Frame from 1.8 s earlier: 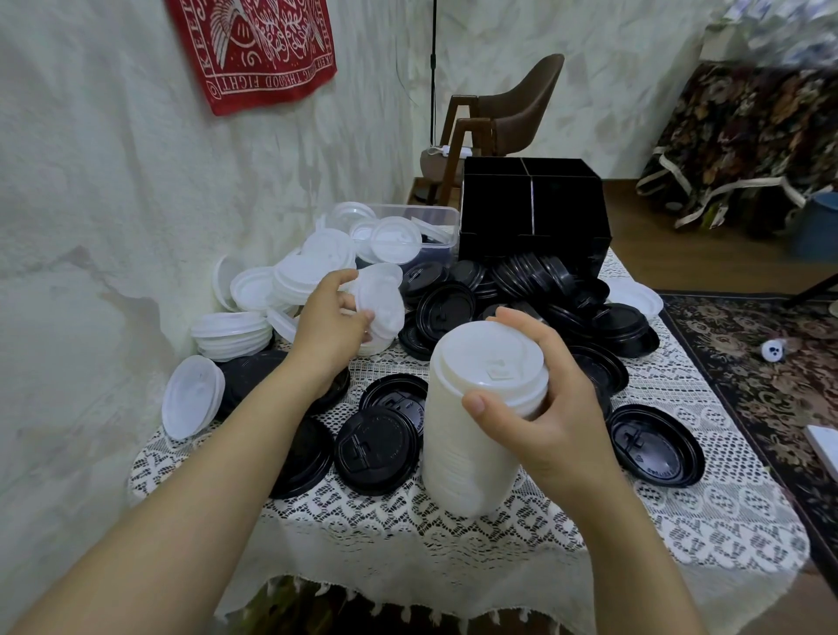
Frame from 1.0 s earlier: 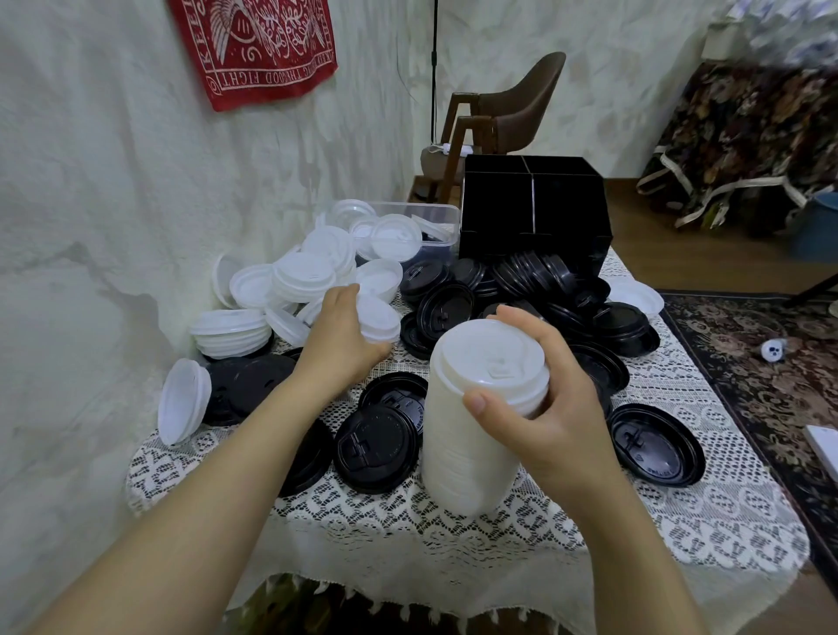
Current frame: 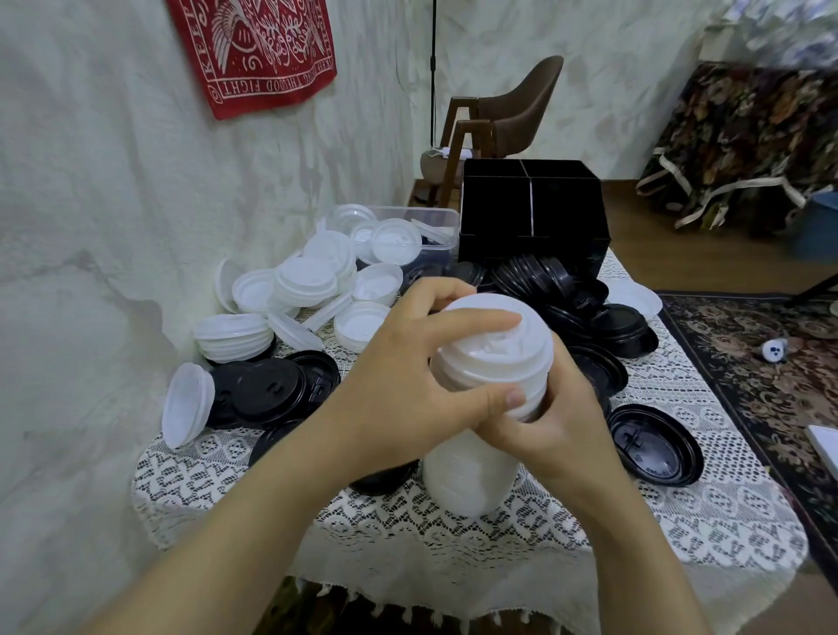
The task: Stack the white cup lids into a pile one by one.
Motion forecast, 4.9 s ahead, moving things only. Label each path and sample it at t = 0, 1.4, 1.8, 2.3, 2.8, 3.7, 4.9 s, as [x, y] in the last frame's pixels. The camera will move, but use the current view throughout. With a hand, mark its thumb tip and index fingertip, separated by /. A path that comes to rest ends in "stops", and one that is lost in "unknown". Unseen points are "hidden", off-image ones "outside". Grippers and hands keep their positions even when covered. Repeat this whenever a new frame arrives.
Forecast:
white cup lid: [492, 338] [490, 355] [490, 355] [490, 355] [490, 355] hidden hidden
white cup lid: [364, 323] [364, 323] [364, 323] [375, 323] [373, 292] [480, 331] [489, 355]
left hand: [529, 403]/[527, 322] [448, 395]/[477, 307] [368, 342]/[376, 322] [368, 340]/[364, 341] [367, 309]/[365, 290] [470, 368]/[432, 295] [459, 370]/[463, 323]

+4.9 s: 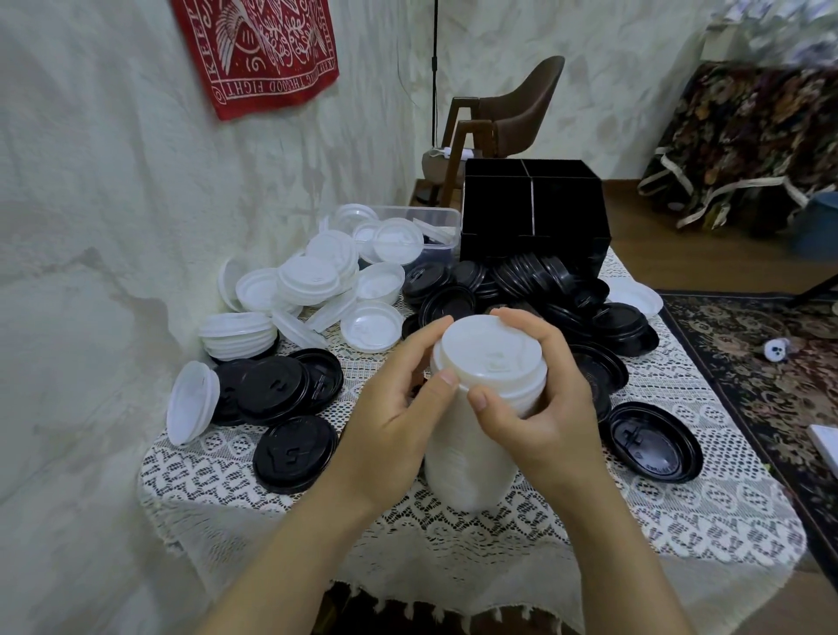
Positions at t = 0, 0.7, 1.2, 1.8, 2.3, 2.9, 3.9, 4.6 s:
nested white cup lids: [372, 327] [377, 322] [374, 326] [383, 325] [384, 328] [381, 312] [394, 328] [394, 339]
left hand: [460, 366]/[464, 321] [364, 345]/[364, 351] [376, 339]/[373, 337] [365, 336]/[373, 334] [378, 338]/[377, 335] [363, 298]/[360, 277] [413, 347]/[386, 324] [408, 359]/[418, 317]

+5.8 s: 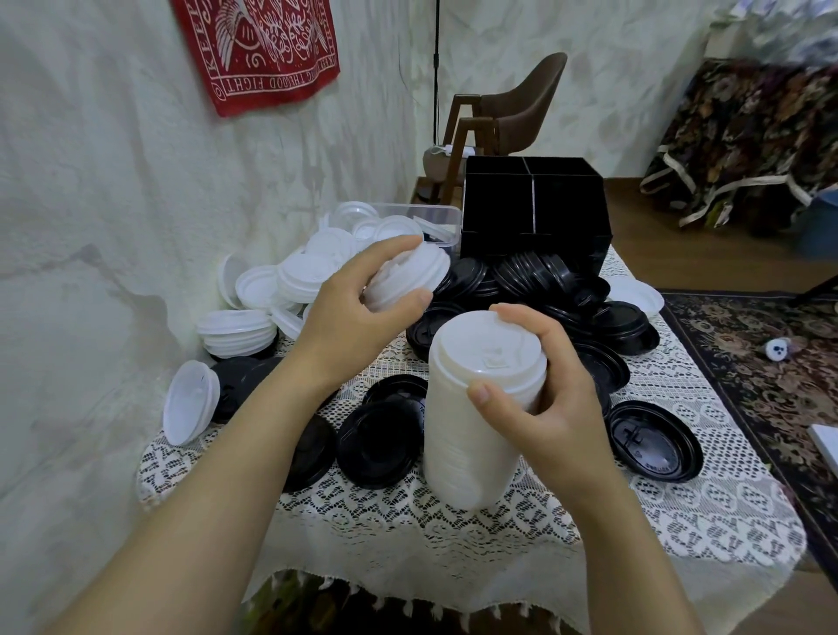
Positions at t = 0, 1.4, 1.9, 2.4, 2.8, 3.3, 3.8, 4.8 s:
nested white cup lids: [407, 276] [397, 361] [398, 369] [398, 369] [398, 369] [398, 369] [403, 364] [491, 328]
white cup lid: hidden [479, 301] [480, 302] [452, 275] [496, 335] [486, 342] [487, 344] hidden
left hand: [433, 294]/[427, 238] [415, 387]/[410, 338] [456, 338]/[463, 228] [462, 318]/[446, 239] [538, 381]/[498, 297] [448, 381]/[446, 278] [421, 382]/[401, 323] [533, 374]/[511, 291]
right hand: [473, 393]/[490, 314] [513, 333]/[496, 350] [523, 333]/[494, 340] [484, 384]/[506, 274] [515, 355]/[521, 274] [476, 371]/[465, 346] [478, 373]/[467, 344] [477, 389]/[520, 273]

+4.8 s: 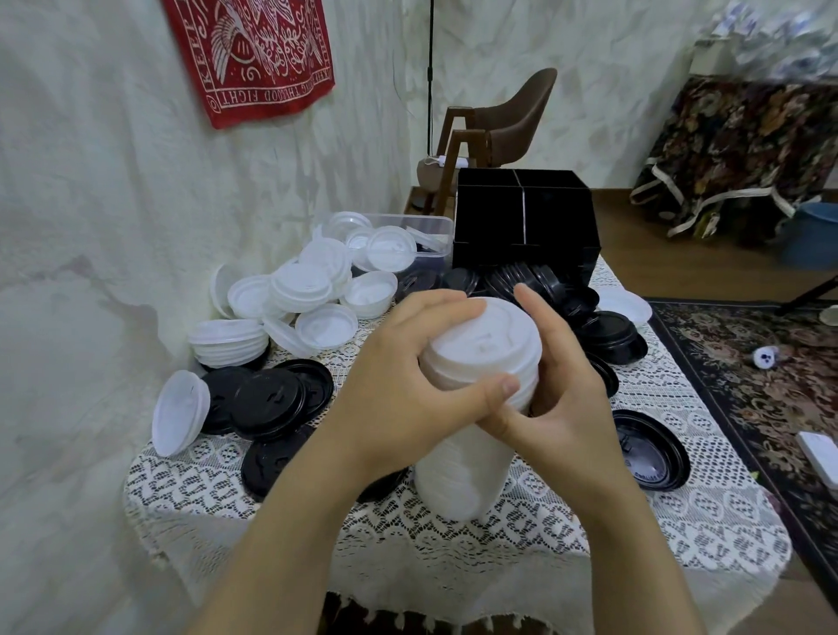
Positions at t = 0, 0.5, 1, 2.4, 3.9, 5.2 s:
nested white cup lids: [479, 340] [480, 353] [474, 359] [484, 354] stops
white cup lid: [623, 306] [623, 306] [623, 306] [623, 306] [631, 303] [568, 376]
left hand: [520, 386]/[499, 303] [521, 393]/[507, 322] [486, 380]/[491, 328] [488, 351]/[504, 340] stops
right hand: [465, 401]/[508, 285] [514, 337]/[484, 294] [500, 346]/[466, 315] [522, 342]/[491, 307] [649, 337]/[631, 317] [551, 353]/[545, 338]

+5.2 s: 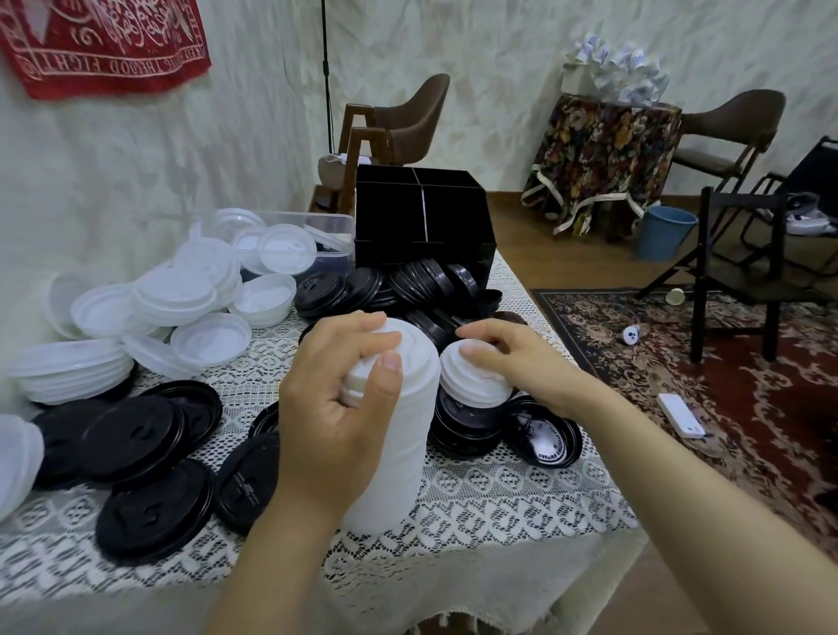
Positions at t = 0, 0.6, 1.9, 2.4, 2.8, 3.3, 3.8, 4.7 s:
white cup lid: [474, 369] [470, 367] [464, 357] [415, 319] [364, 359] [369, 363] [368, 358] [375, 353]
white cup lid: [475, 393] hidden [454, 407] [454, 407] hidden hidden hidden [455, 396]
left hand: [386, 350]/[400, 340] [387, 349]/[402, 343] [391, 353]/[405, 345] [412, 398]/[355, 304] [407, 421]/[352, 308] [415, 410]/[380, 321] [419, 398]/[355, 298] [410, 395]/[364, 314]
right hand: [456, 349]/[451, 334] [452, 399]/[454, 330] [436, 383]/[433, 321] [380, 355]/[371, 270] [323, 405]/[318, 311] [344, 391]/[322, 312] [344, 388]/[332, 304] [421, 409]/[445, 353]

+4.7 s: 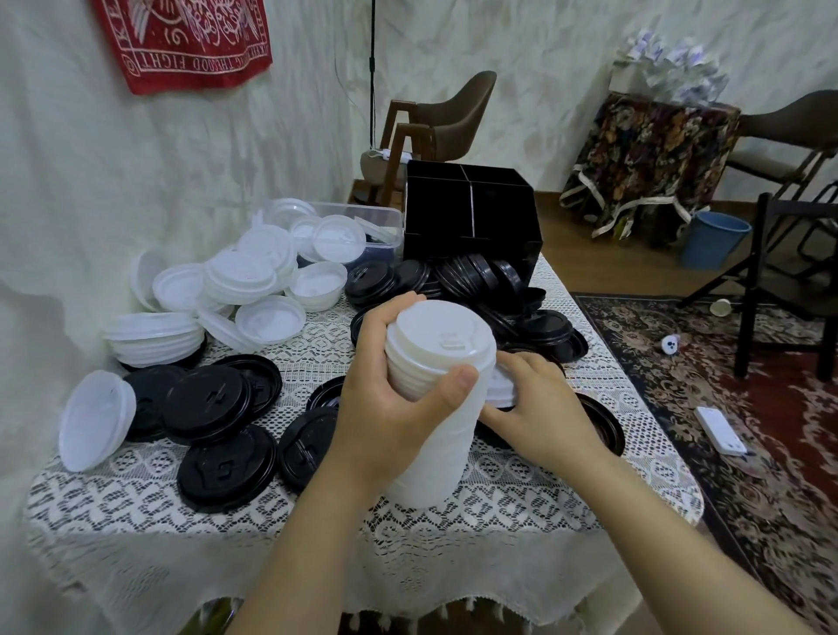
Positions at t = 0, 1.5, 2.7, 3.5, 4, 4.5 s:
white cup lid: [499, 386] [441, 331] stops
white cup lid: [270, 319] [270, 319] [270, 319] [323, 313] [315, 351] [326, 340]
left hand: [474, 374]/[430, 298] [444, 373]/[423, 288] [320, 333]/[317, 298] [293, 300]/[305, 291] [285, 309]/[291, 294] [333, 369]/[314, 322]
right hand: [466, 396]/[489, 345] [434, 372]/[404, 317] [407, 368]/[407, 321] [407, 367]/[408, 319] [409, 368]/[407, 318] [408, 367]/[419, 309]

